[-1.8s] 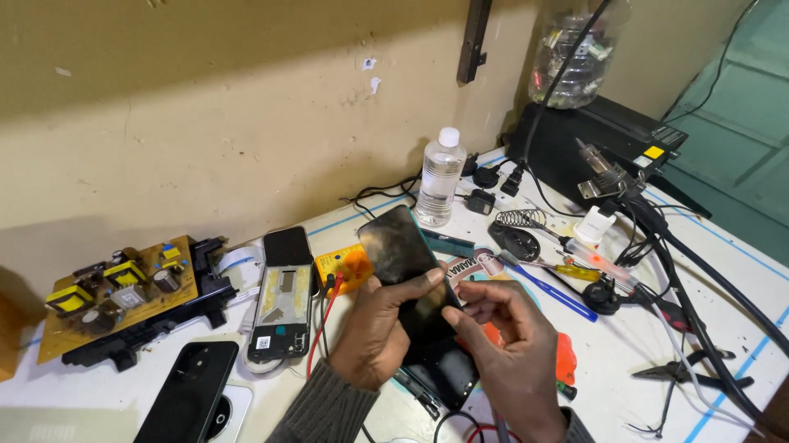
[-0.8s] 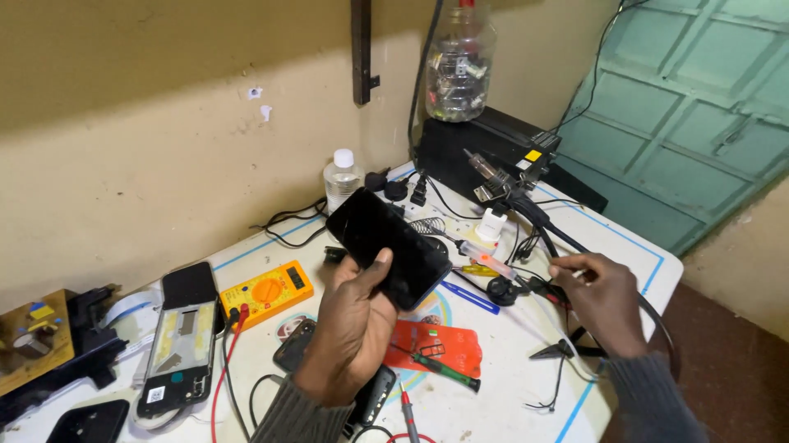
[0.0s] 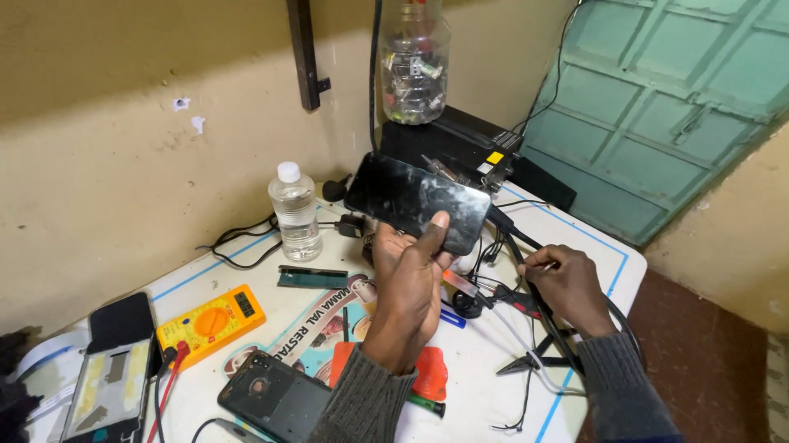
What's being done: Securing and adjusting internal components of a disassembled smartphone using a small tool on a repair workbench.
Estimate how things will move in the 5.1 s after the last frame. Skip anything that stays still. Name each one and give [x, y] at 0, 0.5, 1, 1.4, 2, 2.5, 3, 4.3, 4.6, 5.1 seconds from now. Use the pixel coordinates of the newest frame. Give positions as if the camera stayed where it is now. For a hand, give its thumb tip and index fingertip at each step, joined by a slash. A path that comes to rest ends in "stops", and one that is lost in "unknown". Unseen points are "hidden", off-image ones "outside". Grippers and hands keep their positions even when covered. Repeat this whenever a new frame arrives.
Infinix smartphone: [417, 203] [448, 214] [437, 217] [435, 226] [434, 210] [426, 210] [416, 202] [427, 183] [464, 168] [476, 173]
black charging cable: [523, 266] [506, 225] [489, 219] [477, 236] [494, 228] [480, 220] [475, 222] [473, 241] [485, 235] [499, 222]
left hand: [442, 211]/[419, 199] [461, 219]/[457, 234] [456, 217]/[458, 219] [457, 226]/[459, 232] [468, 216]/[467, 221] [457, 214]/[456, 222] [454, 208]/[433, 217] [461, 221]/[392, 198] [478, 213]/[442, 156] [483, 193]/[462, 170]
right hand: [524, 271]/[523, 264] [519, 238]/[510, 220] [484, 237]/[490, 202] [483, 235]/[475, 227] [505, 230]/[497, 220] [484, 229]/[486, 215] [482, 223]/[478, 234] [476, 241]/[471, 249] [486, 236]/[478, 241] [532, 189]/[514, 202]

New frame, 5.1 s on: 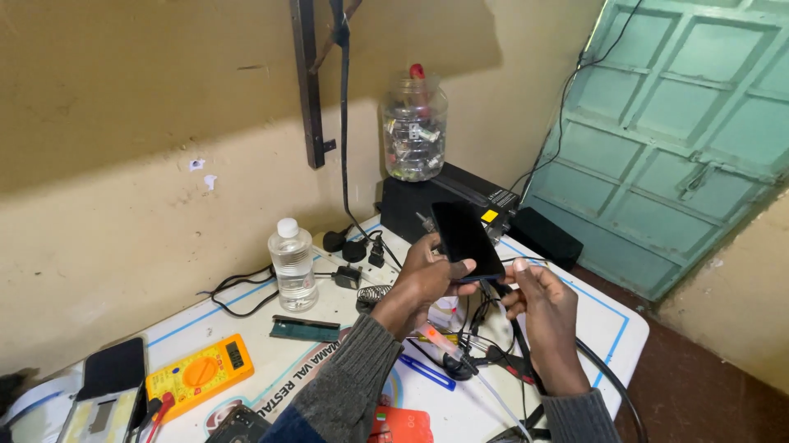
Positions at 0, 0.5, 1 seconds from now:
Infinix smartphone: [467, 241] [476, 251] [495, 254]
black charging cable: [489, 292] [485, 305] [492, 315]
left hand: [472, 262]/[455, 237] [470, 271]/[455, 244] [454, 267]/[440, 239]
right hand: [520, 261]/[504, 271] [502, 245]/[481, 254] [520, 257]/[503, 242]

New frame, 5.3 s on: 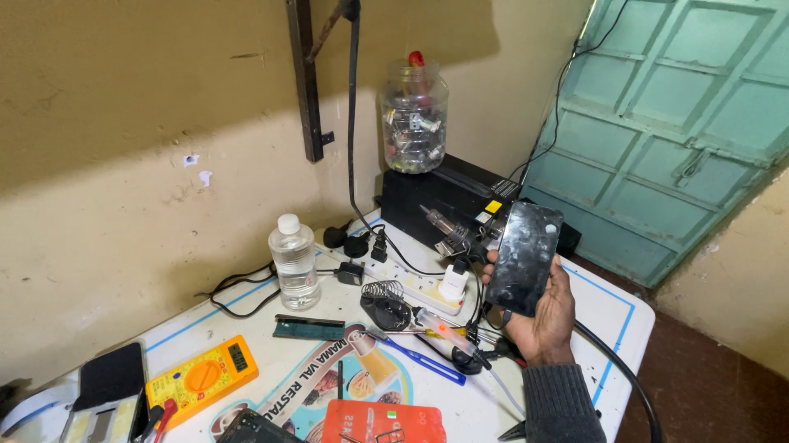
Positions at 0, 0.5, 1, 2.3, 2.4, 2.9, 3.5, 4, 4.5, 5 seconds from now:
Infinix smartphone: [524, 258] [524, 257] [523, 258] [507, 259] [507, 259] [516, 259] [541, 258] stops
right hand: [552, 257]/[515, 245] [552, 257]/[515, 246] [551, 257]/[509, 241] [540, 255]/[489, 244] [539, 254]/[489, 245] [561, 255]/[500, 240] [589, 262]/[521, 235] [576, 260]/[513, 240] [585, 262]/[516, 239] [586, 261]/[516, 239]

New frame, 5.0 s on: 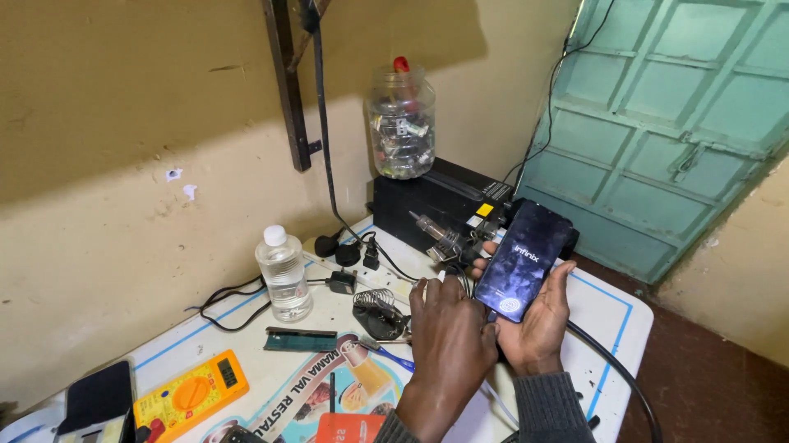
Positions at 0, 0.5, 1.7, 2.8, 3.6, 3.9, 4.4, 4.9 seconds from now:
Infinix smartphone: [523, 260] [518, 260] [522, 306] [518, 305] [512, 300] [508, 296] [468, 283] [466, 278]
black charging cable: [491, 317] [487, 319] [485, 350] [474, 353] [471, 353] [473, 355] [467, 349] [461, 343]
left hand: [495, 329]/[477, 318] [496, 324]/[478, 312] [425, 250]/[428, 266] [68, 335]/[91, 366] [93, 328]/[117, 359] [95, 331]/[115, 356] [87, 336]/[99, 373] [44, 311]/[97, 327]
right hand: [572, 261]/[502, 240] [571, 262]/[498, 238] [551, 293]/[546, 297] [542, 313]/[556, 302] [535, 310]/[557, 289] [535, 302]/[552, 279] [488, 272]/[494, 247] [485, 266]/[491, 248]

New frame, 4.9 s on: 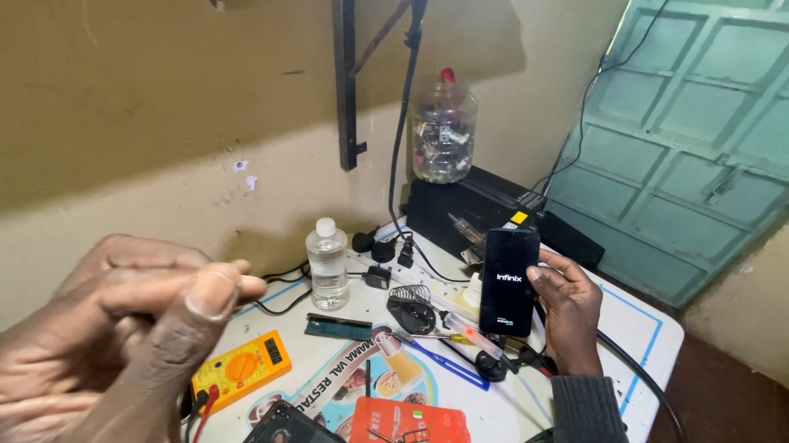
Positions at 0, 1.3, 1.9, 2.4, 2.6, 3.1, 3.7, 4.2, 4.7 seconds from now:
Infinix smartphone: [509, 282] [516, 295] [506, 299] [498, 299] [496, 300] [497, 299] [485, 296] [480, 308] [480, 308]
black charging cable: [502, 343] [497, 351] [487, 355] hidden hidden hidden hidden hidden hidden
left hand: [207, 269]/[233, 288] [42, 310]/[102, 299] [68, 296]/[130, 292] [73, 287]/[142, 294] [80, 284]/[144, 287] [86, 293]/[124, 290] [33, 291]/[115, 296] unknown
right hand: [529, 272]/[535, 254] [541, 287]/[548, 273] [529, 290]/[537, 274] [522, 292]/[526, 273] [520, 293]/[523, 279] [520, 295]/[526, 277] [515, 294]/[515, 286] [544, 283]/[547, 267] [400, 326]/[399, 317]

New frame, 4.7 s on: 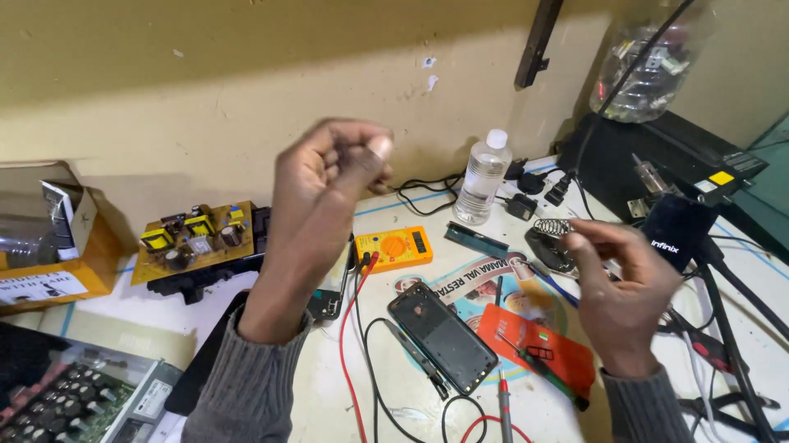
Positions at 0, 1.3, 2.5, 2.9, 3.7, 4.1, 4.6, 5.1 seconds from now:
black phone with ring-patterned case: [207, 357] [222, 360] [322, 263] [323, 262] [321, 261] [319, 264] [310, 261] [310, 261]
dark phone back cover: [441, 337] [450, 318] [454, 317] [453, 317] [457, 318] [466, 317] [466, 315] [450, 323]
left hand: [386, 147]/[389, 141] [257, 323]/[230, 295] [352, 258]/[309, 234] [349, 256]/[306, 242] [344, 263]/[311, 237] [330, 230]/[296, 206] [415, 259]/[411, 249] [421, 313]/[418, 293]
right hand: [579, 233]/[579, 226] [465, 301]/[471, 302] [464, 298]/[475, 308] [465, 298]/[477, 308] [469, 291]/[479, 303] [498, 289]/[492, 293] [652, 337]/[642, 335] [473, 313]/[486, 322]

